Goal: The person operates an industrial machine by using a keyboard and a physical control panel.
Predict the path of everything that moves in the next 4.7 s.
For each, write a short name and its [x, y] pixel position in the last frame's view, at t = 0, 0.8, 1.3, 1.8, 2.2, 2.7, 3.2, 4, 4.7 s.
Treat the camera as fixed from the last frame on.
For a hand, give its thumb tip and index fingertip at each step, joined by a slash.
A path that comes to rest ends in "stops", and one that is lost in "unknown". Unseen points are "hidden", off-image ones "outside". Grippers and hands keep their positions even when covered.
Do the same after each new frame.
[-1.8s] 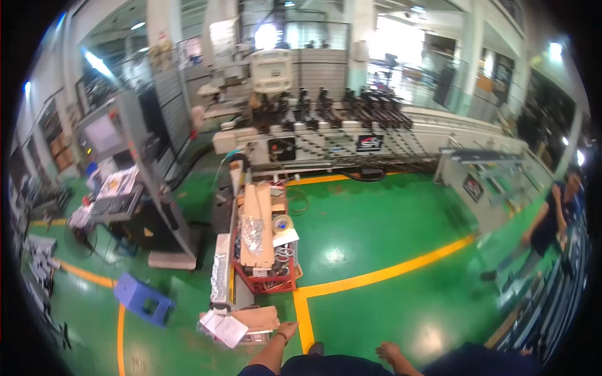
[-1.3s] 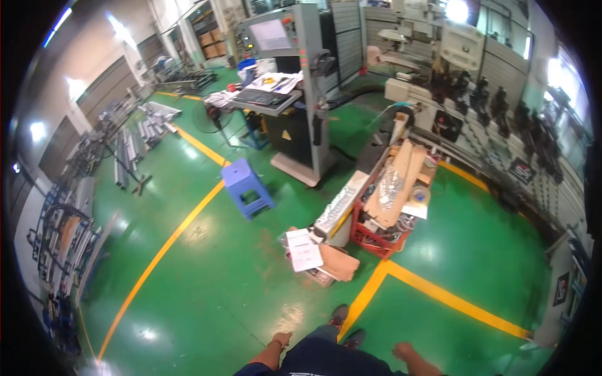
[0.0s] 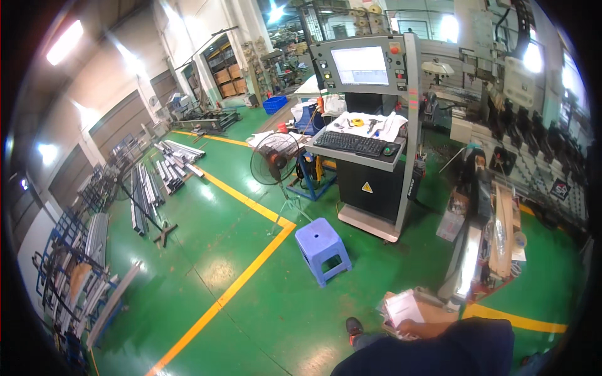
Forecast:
black computer mouse: [390, 149] [390, 149] [390, 149] [390, 149] [401, 145] stops
left hand: [304, 362]/[305, 365] [283, 277]/[286, 280] [305, 238]/[300, 241] [332, 213]/[327, 215] [331, 208]/[328, 209] [332, 217]/[331, 219] [337, 203]/[335, 205] [342, 87]/[340, 78] [338, 89]/[337, 89]
right hand: [394, 331]/[395, 334] [360, 266]/[362, 268] [393, 190]/[399, 188] [388, 141]/[398, 135] [386, 142]/[398, 137] [391, 145]/[400, 139] [398, 149]/[406, 141] stops

